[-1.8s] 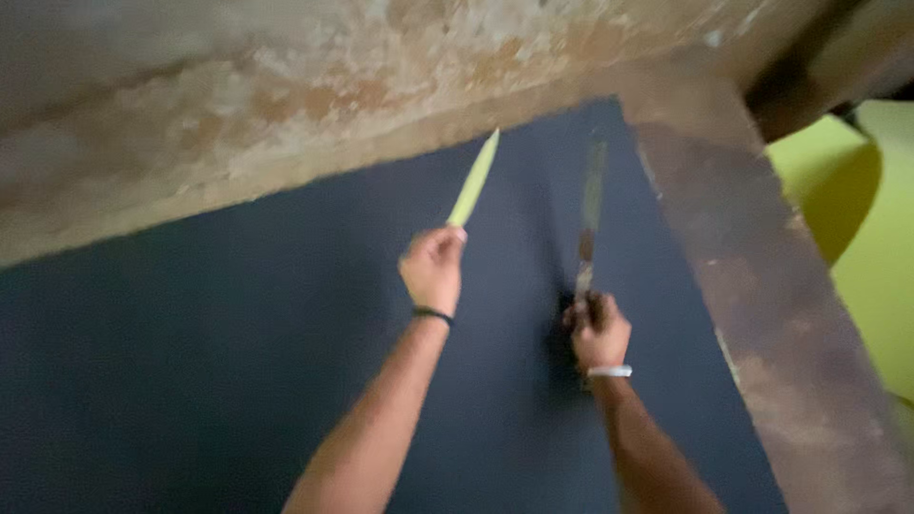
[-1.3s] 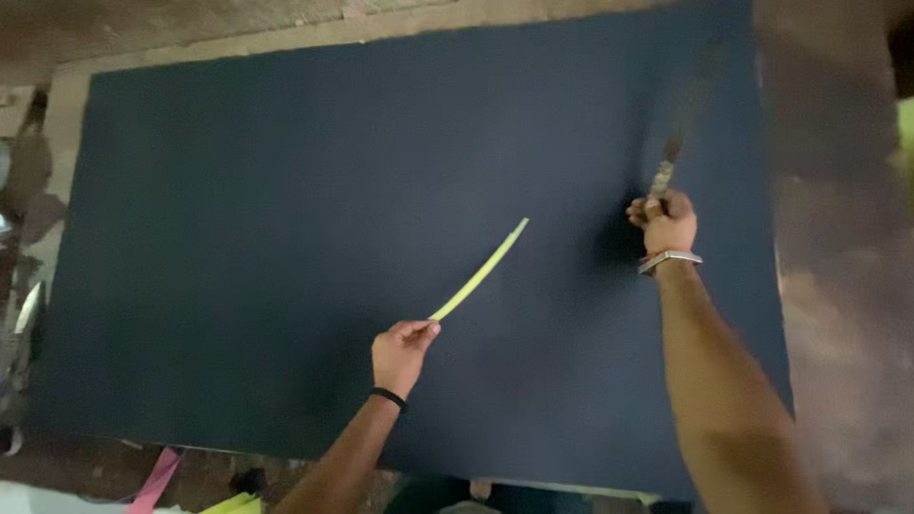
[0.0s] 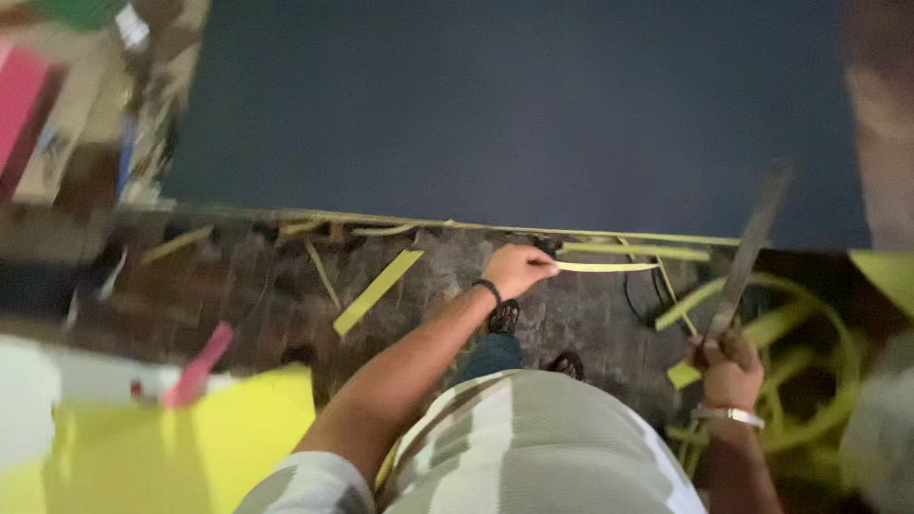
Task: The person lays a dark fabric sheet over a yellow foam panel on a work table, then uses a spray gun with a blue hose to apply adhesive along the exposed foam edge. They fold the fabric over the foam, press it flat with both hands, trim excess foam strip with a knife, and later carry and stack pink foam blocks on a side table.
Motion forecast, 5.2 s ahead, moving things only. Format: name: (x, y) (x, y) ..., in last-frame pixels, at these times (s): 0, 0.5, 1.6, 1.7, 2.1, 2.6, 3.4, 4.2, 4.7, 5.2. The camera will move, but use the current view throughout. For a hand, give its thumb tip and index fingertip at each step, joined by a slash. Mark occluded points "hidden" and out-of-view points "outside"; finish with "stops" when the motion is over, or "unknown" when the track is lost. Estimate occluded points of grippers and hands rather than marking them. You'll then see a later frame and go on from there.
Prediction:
thin yellow foam strip: (606, 267) (377, 271) (308, 314) (308, 314) (308, 314) (308, 314) (308, 314) (308, 314) hidden hidden
long metal knife: (744, 264) (513, 211) (269, 137) (248, 135) (161, 88) (171, 83) (189, 92) stops
yellow foam sheet with dark fabric face: (514, 100) (514, 100) (514, 100) (514, 100) (514, 100) (514, 100) (363, 89) (349, 111) (466, 58) (637, 58)
left hand: (556, 272)/(552, 267) (330, 297)/(335, 296) (206, 274)/(213, 269) (195, 265)/(203, 261) (159, 222)/(167, 219) (161, 179)/(172, 177) (242, 199)/(240, 178) (258, 147)/(260, 157) (426, 179)/(447, 161) (610, 191)/(636, 181)
right hand: (709, 342)/(710, 339) (573, 259)/(568, 269) (330, 179)/(328, 179) (305, 166)/(305, 162) (216, 130)/(220, 130) (203, 125)/(215, 131) (276, 200)/(286, 199) (283, 231)/(319, 207) (497, 230)/(509, 222) (713, 236)/(734, 223)

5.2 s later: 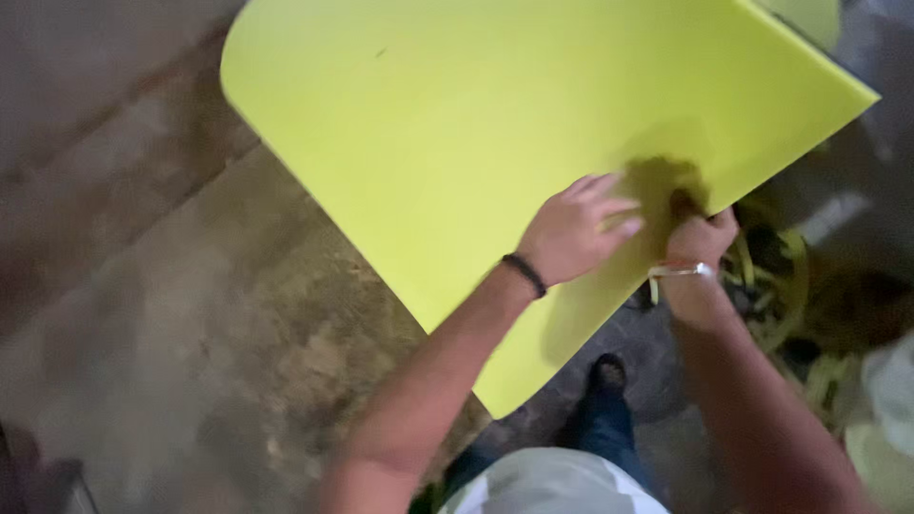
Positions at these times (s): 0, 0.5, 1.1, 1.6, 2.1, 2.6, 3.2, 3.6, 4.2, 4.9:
yellow foam sheet with dark fabric face: (528, 143) (509, 161) (508, 157) (523, 153) (518, 151) (646, 163) outside hidden hidden outside
left hand: (629, 227)/(625, 207) (505, 325)/(481, 293) (487, 329)/(459, 301) (483, 321)/(462, 328) (443, 272)/(441, 288) (580, 191)/(573, 203) outside unknown
right hand: (687, 196)/(688, 179) (645, 183)/(655, 172) (639, 209)/(668, 195) (630, 196)/(633, 197) (614, 197)/(624, 173) (770, 214)/(789, 194) outside unknown

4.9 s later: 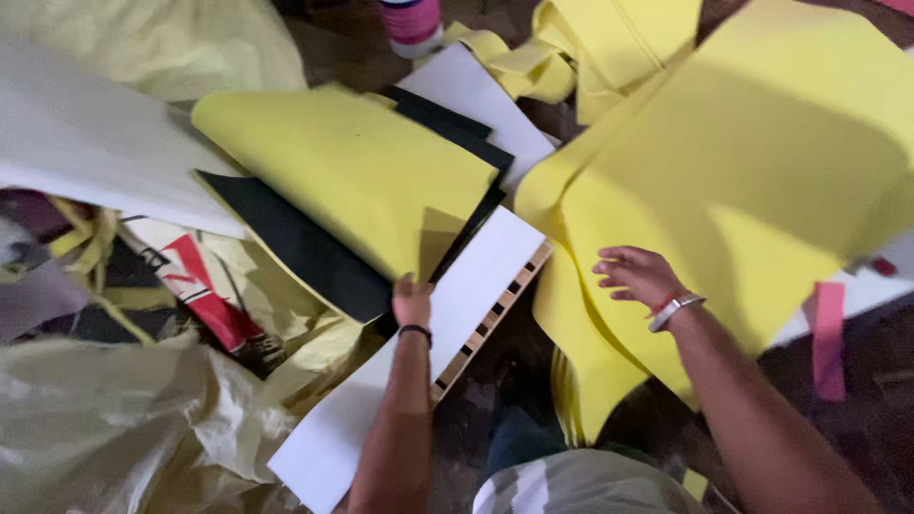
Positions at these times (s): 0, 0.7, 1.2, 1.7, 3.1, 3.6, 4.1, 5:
yellow foam sheet with dark fabric face: (364, 171) (481, 235) stops
left hand: (427, 279)/(408, 270) (579, 274)/(583, 263) (647, 303)/(649, 291) (611, 279)/(617, 296) (727, 372)/(716, 381) (732, 382)/(732, 371) (778, 400)/(781, 390) (783, 346)/(773, 351)
right hand: (604, 266)/(601, 258) (738, 312)/(731, 302) (776, 342)/(780, 325) (752, 318)/(763, 306) (844, 447)/(827, 451) (866, 464)/(847, 461) outside outside

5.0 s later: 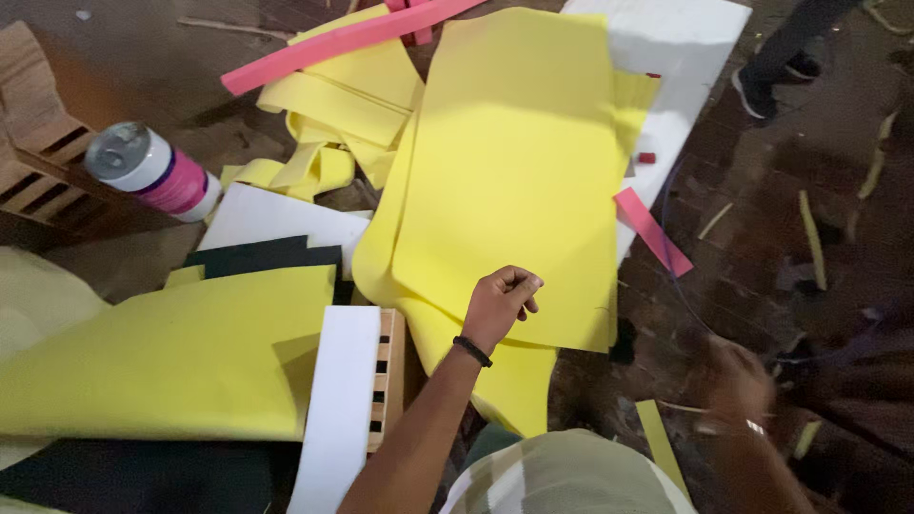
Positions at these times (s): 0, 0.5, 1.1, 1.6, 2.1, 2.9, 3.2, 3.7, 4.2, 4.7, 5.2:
left hand: (535, 281)/(536, 288) (537, 288)/(541, 295) (562, 297)/(565, 305) (545, 295)/(548, 303) (514, 303)/(519, 309) (447, 290)/(455, 295) (477, 256)/(483, 261) (611, 184)/(615, 190) (652, 124)/(656, 129) (620, 27)/(623, 33) outside
right hand: (713, 342)/(712, 341) (802, 440)/(815, 445) (821, 462)/(853, 475) (757, 386)/(797, 385) (754, 425)/(798, 428) (769, 352)/(800, 353) (775, 310)/(783, 313) (857, 234)/(871, 239) (897, 77)/(903, 71) outside outside

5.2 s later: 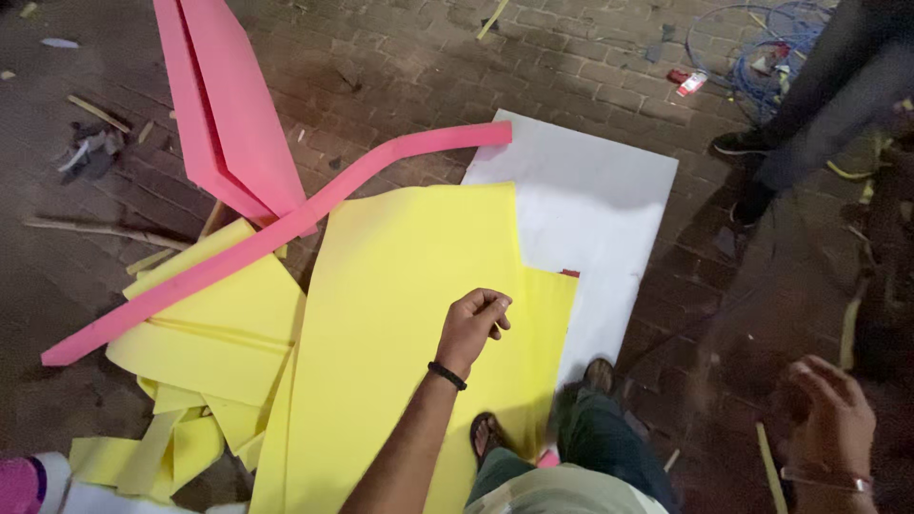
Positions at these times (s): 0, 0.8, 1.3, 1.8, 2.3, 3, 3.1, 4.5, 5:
left hand: (503, 302)/(506, 307) (626, 96)/(628, 102) outside/(699, 4) outside/(689, 3) outside outside outside outside outside
right hand: (803, 360)/(816, 354) outside (795, 275)/(799, 281) (686, 199)/(691, 209) (694, 123)/(693, 134) (813, 121)/(813, 133) (814, 129)/(813, 142) outside outside

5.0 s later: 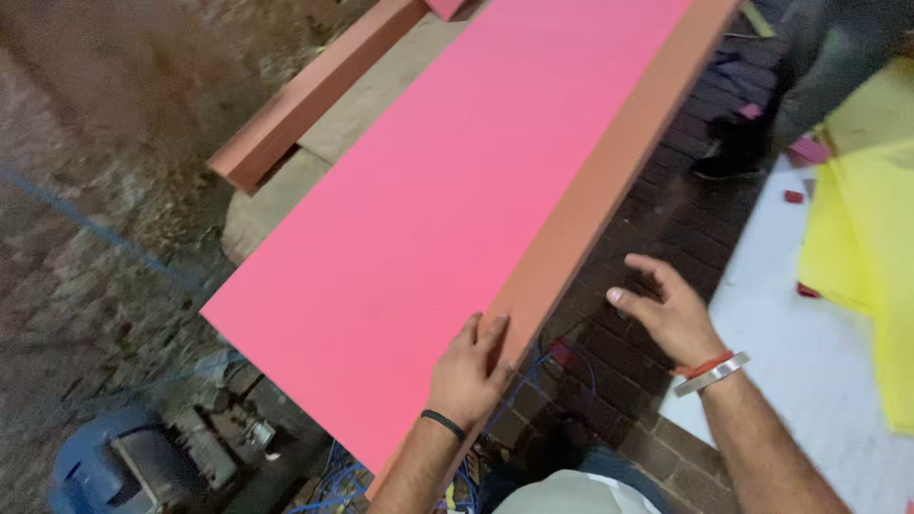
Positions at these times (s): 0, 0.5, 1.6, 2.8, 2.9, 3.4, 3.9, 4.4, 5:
long pink foam slab with brown edge: (493, 200) (493, 200) (483, 165) (451, 211) (446, 225) (447, 240) (432, 228) (440, 216) (426, 257)
left hand: (509, 363)/(500, 316) (479, 352)/(466, 312) (302, 364)/(286, 362) (301, 333)/(334, 325) (302, 335)/(333, 327) (306, 345)/(337, 342) (240, 331)/(282, 308) (252, 323)/(298, 311) (315, 337)/(332, 331)
right hand: (612, 290)/(626, 253) outside/(845, 152) (523, 349)/(542, 344) (502, 398)/(475, 382) (493, 404)/(470, 387) (499, 412)/(475, 400) (504, 391)/(470, 371) (502, 388)/(465, 364) (490, 383)/(543, 357)

